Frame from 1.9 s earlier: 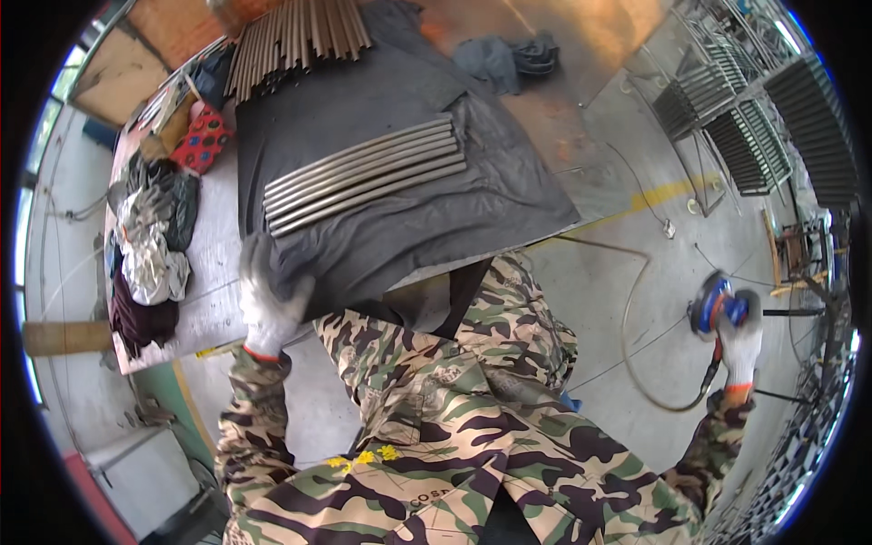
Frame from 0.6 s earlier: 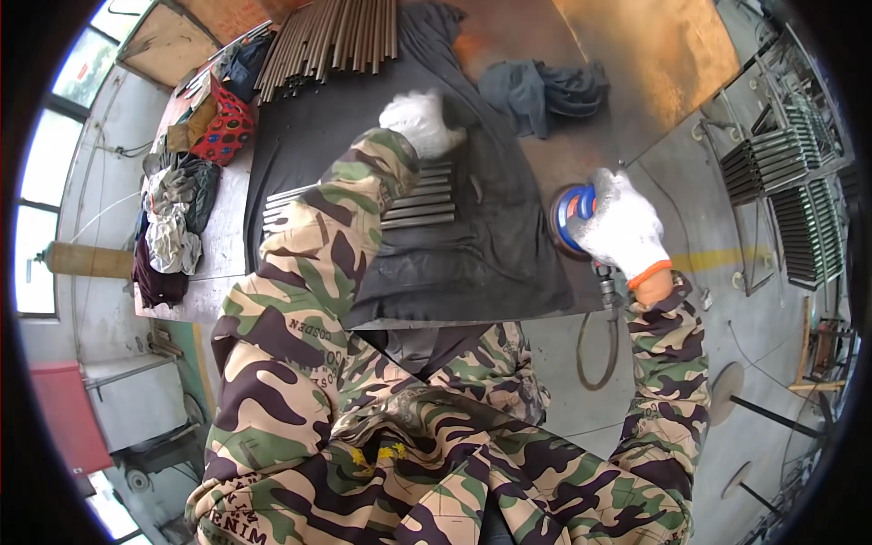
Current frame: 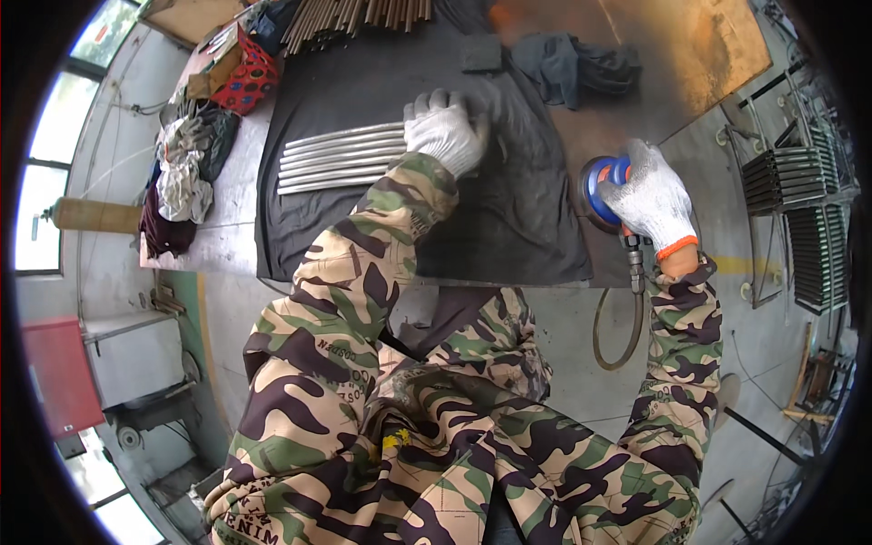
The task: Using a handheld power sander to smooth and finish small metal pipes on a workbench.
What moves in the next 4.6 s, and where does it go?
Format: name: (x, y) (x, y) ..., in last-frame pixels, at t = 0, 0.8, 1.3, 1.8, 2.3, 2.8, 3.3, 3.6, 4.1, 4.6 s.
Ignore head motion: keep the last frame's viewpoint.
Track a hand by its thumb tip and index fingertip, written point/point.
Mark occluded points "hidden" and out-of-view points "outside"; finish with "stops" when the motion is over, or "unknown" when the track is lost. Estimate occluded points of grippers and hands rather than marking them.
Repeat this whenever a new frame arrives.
blue pneumatic orbital sander: (609, 189) (615, 190) (483, 149) (481, 155) (477, 158) (478, 151) (472, 148) (440, 152) (416, 139) (442, 143)
row of thin metal pipes: (375, 154) (388, 153) (388, 162) (379, 166) (377, 172) (380, 175) (387, 164) (381, 164) (374, 170) (372, 167)
left hand: (483, 120)/(460, 100) (378, 184)/(360, 117) (397, 168)/(370, 119) (399, 156)/(376, 119) (402, 161)/(379, 119) (398, 168)/(376, 124) (400, 150)/(381, 113) (374, 154)/(349, 118) (366, 159)/(345, 128) (365, 150)/(347, 119)
right hand: (609, 181)/(628, 153) (614, 173)/(635, 147) (486, 143)/(492, 112) (480, 142)/(491, 117) (477, 146)/(487, 116) (478, 141)/(489, 109) (475, 137)/(483, 103) (438, 133)/(448, 109) (406, 120)/(421, 93) (433, 123)/(450, 91)

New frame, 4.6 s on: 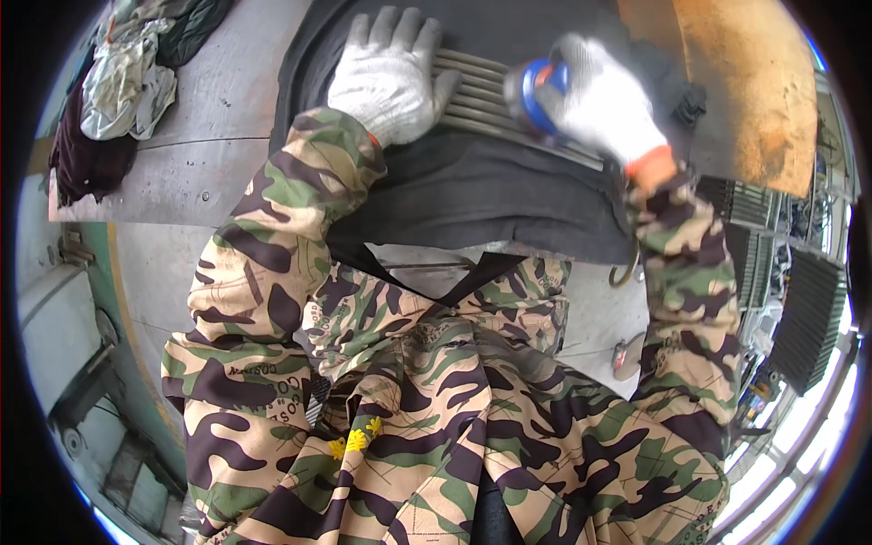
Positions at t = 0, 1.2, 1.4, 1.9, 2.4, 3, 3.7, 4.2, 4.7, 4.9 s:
blue pneumatic orbital sander: (538, 95) (542, 103) (566, 102) (677, 137) (648, 179) (628, 184) (629, 190) (629, 189) (614, 189) (618, 194)
row of thin metal pipes: (470, 95) (472, 88) (482, 94) (459, 75) stops
left hand: (449, 69)/(434, 23) (430, 56)/(413, 15) (436, 63)/(420, 20) (475, 112)/(484, 49) (620, 283)/(672, 214) (601, 288)/(652, 224) (613, 279)/(650, 186) (605, 304)/(646, 215) (599, 323)/(651, 240) (602, 318)/(652, 224)
right hand: (545, 75)/(561, 49) (568, 89)/(569, 66) (579, 88)/(583, 63) (693, 162)/(690, 115) (667, 205)/(649, 178) (685, 195)/(657, 157) (638, 194)/(641, 173) (681, 212)/(644, 159) (657, 194)/(622, 157) (653, 195)/(621, 161)

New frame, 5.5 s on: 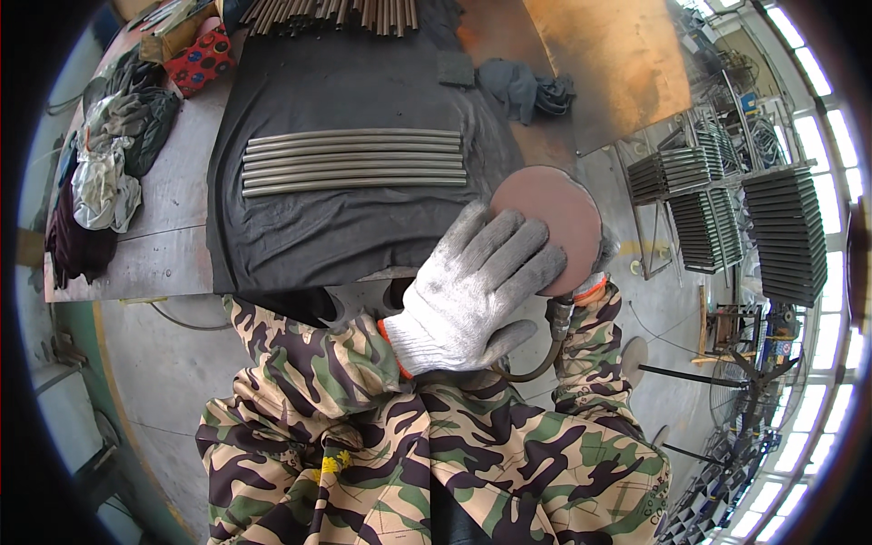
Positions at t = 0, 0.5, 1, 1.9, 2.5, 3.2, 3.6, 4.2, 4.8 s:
blue pneumatic orbital sander: (546, 228) (534, 225) (494, 163) (443, 155) (384, 158) (442, 171) (457, 153) (443, 178) (426, 176)
row of thin metal pipes: (354, 159) (354, 159) (363, 167) (359, 175) (333, 182) (378, 162) (386, 164) (369, 179) (360, 181)
left hand: (518, 334)/(552, 255) (511, 327)/(539, 249) (351, 167)/(336, 112) (341, 162)/(327, 117) (319, 155)/(306, 115) (339, 132)/(328, 95) (331, 135)/(321, 98) (315, 169)/(304, 128) (324, 170)/(314, 125)
right hand: (569, 216)/(547, 195) (566, 209)/(542, 185) (504, 160)/(516, 135) (442, 149)/(453, 119) (385, 144)/(395, 114) (455, 147)/(461, 120) (467, 140)/(477, 122) (462, 165)/(460, 139) (439, 156)/(440, 133)

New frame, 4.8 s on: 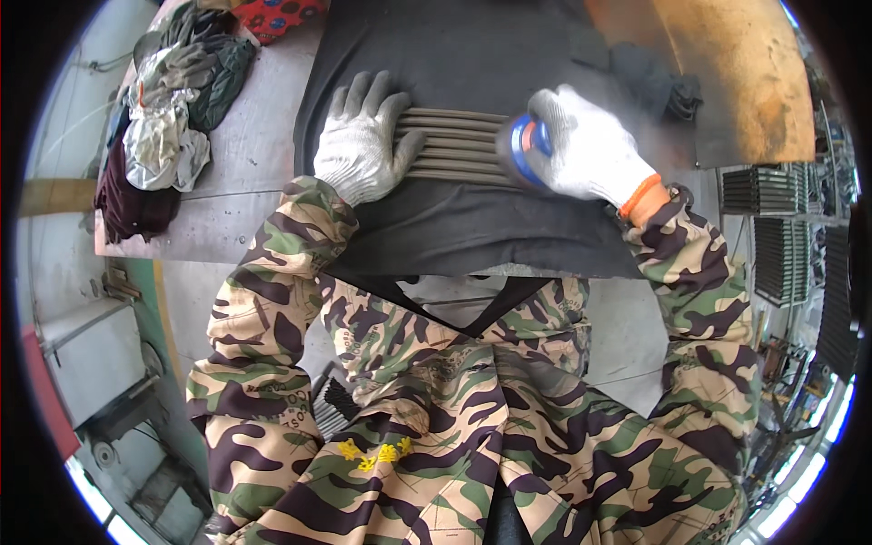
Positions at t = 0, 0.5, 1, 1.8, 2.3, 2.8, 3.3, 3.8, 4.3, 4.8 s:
blue pneumatic orbital sander: (525, 149) (497, 145) (513, 126) (565, 136) (562, 147) (493, 155) (460, 140) (460, 129) (492, 121) (520, 148)
row of thin metal pipes: (454, 146) (448, 154) (460, 148) (471, 150) (468, 151) (443, 156) (434, 159) (438, 147) (458, 142) (466, 134)
left hand: (412, 134)/(401, 86) (424, 145)/(410, 93) (427, 134)/(411, 86) (418, 132)/(408, 97) (408, 133)/(396, 91) (394, 139)/(386, 94) (404, 138)/(402, 92) (405, 121)/(402, 79) (410, 109)/(405, 74) (431, 90)/(416, 67)
right hand: (540, 128)/(541, 104) (518, 127)/(516, 97) (518, 116)/(522, 84) (570, 123)/(578, 94) (578, 131)/(580, 107) (507, 134)/(506, 108) (469, 116)/(472, 88) (460, 113)/(471, 80) (494, 113)/(496, 81) (527, 132)/(536, 103)

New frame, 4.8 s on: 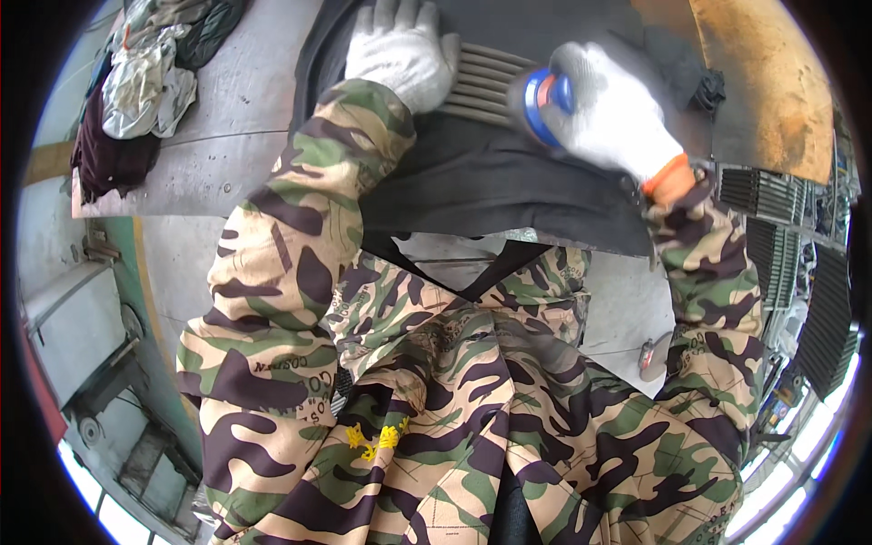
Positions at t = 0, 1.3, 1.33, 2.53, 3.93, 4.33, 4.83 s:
blue pneumatic orbital sander: (542, 105) (578, 113) (593, 111) (595, 120) (562, 117) (595, 116) (569, 118)
row of thin metal pipes: (484, 84) (484, 71) (498, 71) (479, 96) (480, 100) (480, 92) (475, 99)
left hand: (450, 34)/(435, 9) (472, 35)/outside (475, 35)/outside (457, 84)/(444, 35) (478, 79)/(465, 34) (473, 64)/(460, 23) (468, 84)/(459, 39)
right hand: (552, 88)/(563, 61) (609, 103)/(617, 75) (608, 108)/(614, 72) (608, 111)/(613, 80) (570, 109)/(575, 76) (603, 115)/(607, 79) (586, 111)/(584, 81)

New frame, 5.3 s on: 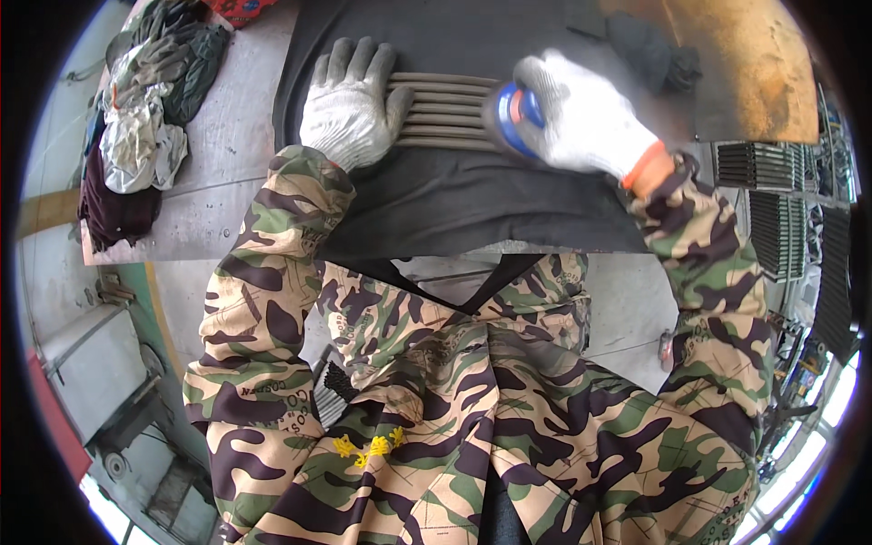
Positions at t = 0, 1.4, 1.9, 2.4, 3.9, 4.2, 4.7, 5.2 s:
blue pneumatic orbital sander: (512, 119) (541, 89) (482, 109) (468, 102) (457, 88) (470, 113) (452, 80) (472, 102)
row of thin metal pipes: (443, 110) (462, 105) (437, 105) (434, 119) (444, 127) (434, 114) (434, 122) (441, 110)
left hand: (406, 84)/(389, 43) (405, 77)/(390, 36) (384, 90)/(373, 46) (395, 102)/(393, 60) (391, 112)/(382, 66) (389, 93)/(380, 51) (392, 96)/(383, 53) (399, 84)/(388, 42)
right hand: (528, 105)/(525, 79) (553, 76)/(558, 51) (498, 89)/(494, 64) (470, 82)/(477, 50) (476, 71)/(471, 48) (486, 92)/(482, 62) (468, 67)/(466, 46) (491, 82)/(481, 51)

